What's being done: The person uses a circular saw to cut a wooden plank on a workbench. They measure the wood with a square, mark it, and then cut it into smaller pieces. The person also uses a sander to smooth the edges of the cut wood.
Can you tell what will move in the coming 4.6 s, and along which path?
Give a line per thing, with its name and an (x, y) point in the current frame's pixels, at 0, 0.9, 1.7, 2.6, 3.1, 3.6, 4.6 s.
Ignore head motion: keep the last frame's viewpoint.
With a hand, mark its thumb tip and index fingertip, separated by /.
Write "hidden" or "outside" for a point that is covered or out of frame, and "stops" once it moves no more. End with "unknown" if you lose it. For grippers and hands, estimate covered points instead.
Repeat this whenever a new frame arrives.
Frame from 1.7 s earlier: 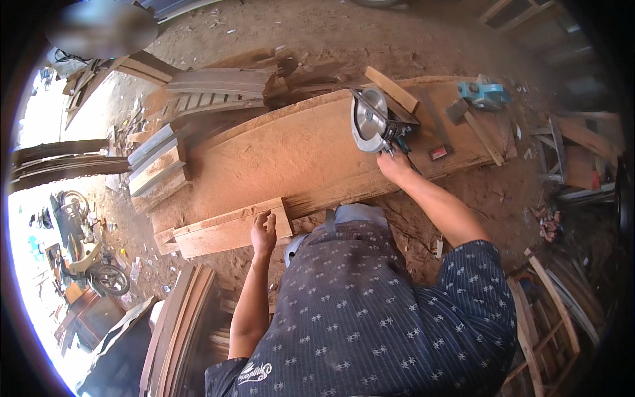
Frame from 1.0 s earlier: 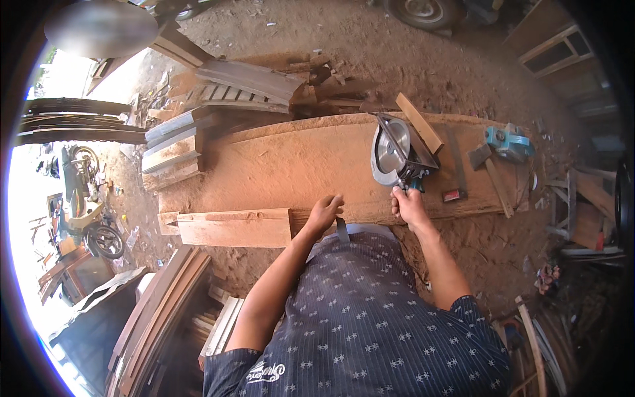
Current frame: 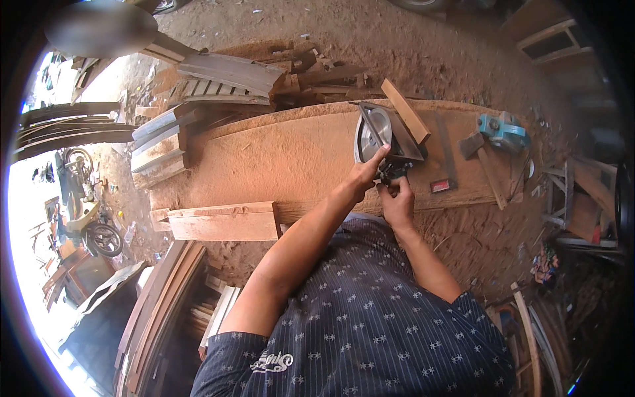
teal circular saw with wooden guide fence: (384, 139) (384, 139) (378, 145) (412, 130) (350, 153) (301, 253) (290, 227)
left hand: (385, 148)/(381, 161) (384, 152)/(375, 172) (243, 232)/(252, 230) (254, 274)/(259, 274) (256, 260)/(261, 256) (281, 273)/(289, 270) (276, 241)/(279, 240)
right hand: (382, 182)/(386, 185) (388, 178)/(380, 185) (385, 170)/(388, 183) (399, 170)/(398, 162) (339, 169)/(352, 148) (310, 276)/(307, 262) (300, 247)/(296, 240)

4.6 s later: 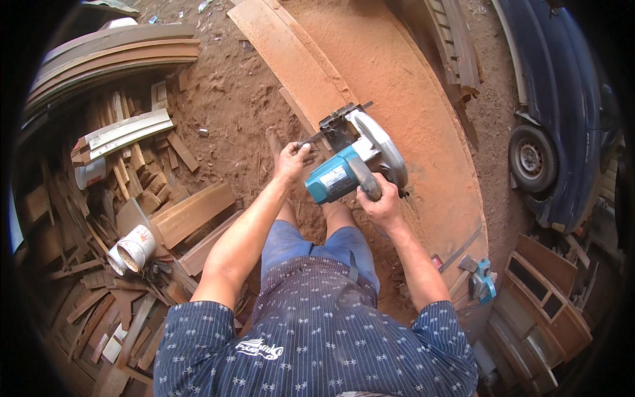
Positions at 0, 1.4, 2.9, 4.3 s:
teal circular saw with wooden guide fence: (355, 159) outside (474, 252) (463, 220)
light wooden plank: (294, 65) (294, 65) (294, 70) (253, 57)
left hand: (307, 145)/(307, 145) (194, 179)/(196, 184) (319, 114)/(312, 122) (194, 75)/(222, 79)
right hand: (360, 189)/(363, 179) (224, 9)/(232, 6) (486, 274)/(481, 245) (340, 107)/(357, 86)

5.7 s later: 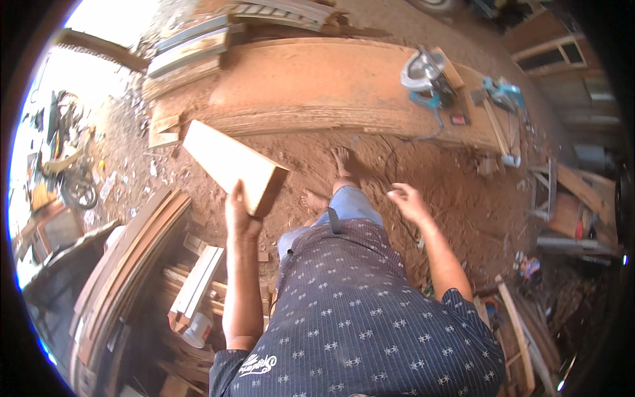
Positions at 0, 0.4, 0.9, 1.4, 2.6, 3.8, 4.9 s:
light wooden plank: (236, 166) (243, 167) (245, 177) (294, 199) (331, 280) stops
thick tan wooden plank: (295, 283) (295, 283) (295, 283) (295, 283) (295, 289) (319, 287) (278, 44)
left hand: (237, 181)/(248, 176) (241, 190)/(236, 185) (230, 202)/(245, 184) (283, 238)/(284, 235) (308, 309)/(303, 314) (325, 337)/(294, 335) (319, 48)/(271, 51)
right hand: (391, 195)/(395, 186) (265, 151)/(263, 163) (221, 167)/(227, 168) (273, 209)/(289, 213) (296, 191)/(295, 181) (319, 236)/(286, 243) (302, 19)/(280, 47)

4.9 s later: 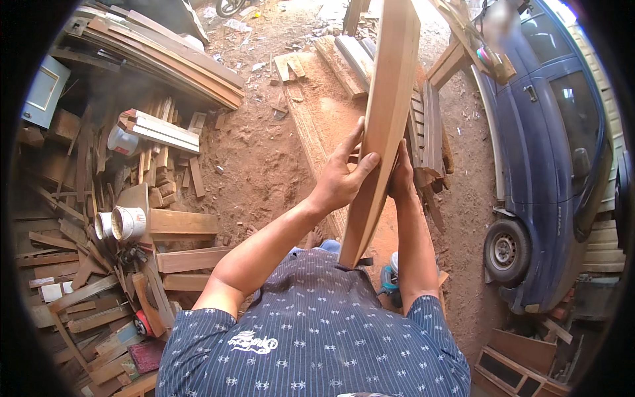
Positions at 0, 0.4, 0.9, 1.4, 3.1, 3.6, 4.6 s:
thick tan wooden plank: (383, 134) (357, 146) (340, 156) (343, 147) (321, 176) (320, 174) (261, 128)
metal try square with red-labelled handle: hidden hidden hidden hidden (482, 274) (323, 150) (307, 133)
left hand: (375, 157)/(362, 124) (355, 192)/(355, 176) (301, 154)/(330, 148) (300, 143)/(328, 138) (297, 201)/(299, 182) (314, 195)/(311, 178) (205, 85)/(218, 101)
right hand: (405, 140)/(375, 134) (381, 130)/(364, 135) (359, 138)/(343, 142) (368, 131)/(347, 132) (461, 284)/(458, 282) (331, 179)/(327, 173) (307, 156)/(307, 154)

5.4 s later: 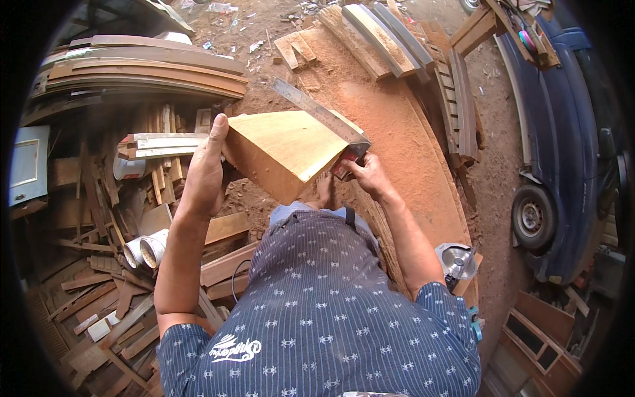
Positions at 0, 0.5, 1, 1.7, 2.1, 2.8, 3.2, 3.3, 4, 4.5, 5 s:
thick tan wooden plank: (288, 147) (283, 150) (280, 165) (332, 176) (349, 180) (356, 187) (299, 158) (299, 155) (318, 183) (306, 186) (303, 165)
metal try square with red-labelled handle: (339, 129) (338, 130) (344, 131) (345, 130) (354, 133) (356, 136) (431, 117) (442, 126) (339, 162) (328, 162) (345, 121)
left hand: (219, 114)/(247, 122) (220, 121)/(250, 125) (235, 128)/(265, 129) (337, 225)/(318, 159) (345, 229)/(331, 164) (360, 236)/(346, 176) (256, 143)/(247, 120) (258, 142)/(244, 122) (283, 189)/(264, 169) (270, 191)/(257, 176) (257, 171)/(254, 159)
right hand: (342, 162)/(341, 161) (344, 163)/(342, 162) (352, 161)/(350, 161) (373, 164)/(370, 161) (375, 170)/(366, 162) (375, 170)/(370, 164) (430, 158)/(429, 152) (442, 169)/(440, 164) (360, 203)/(350, 187) (350, 199)/(343, 190) (356, 147)/(354, 143)

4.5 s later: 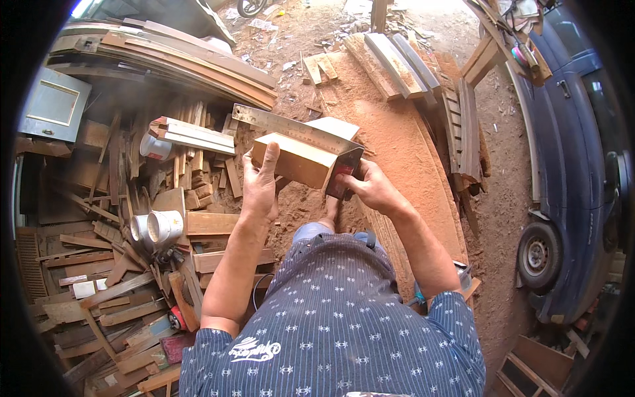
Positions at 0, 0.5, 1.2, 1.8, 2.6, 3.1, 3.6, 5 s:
thick tan wooden plank: (304, 154) (303, 137) (288, 126) (289, 129) (305, 102) (336, 134) (336, 60) (310, 127)
metal try square with red-labelled handle: (325, 142) (353, 129) (341, 123) (357, 119) (385, 107) (388, 131) (376, 8) (337, 113)
left hand: (273, 145)/(267, 144) (266, 129)/(267, 129) (244, 114)/(253, 120) (248, 124)/(247, 122) (293, 122)/(270, 98) (309, 152)/(322, 119) (321, 164)/(320, 153) (279, 128)/(299, 135)
right hand: (340, 175)/(336, 170) (360, 152)/(360, 150) (345, 144)/(345, 145) (360, 139)/(360, 141) (383, 127)/(385, 122) (351, 159)/(366, 141) (340, 21)/(350, 24) (353, 138)/(351, 130)

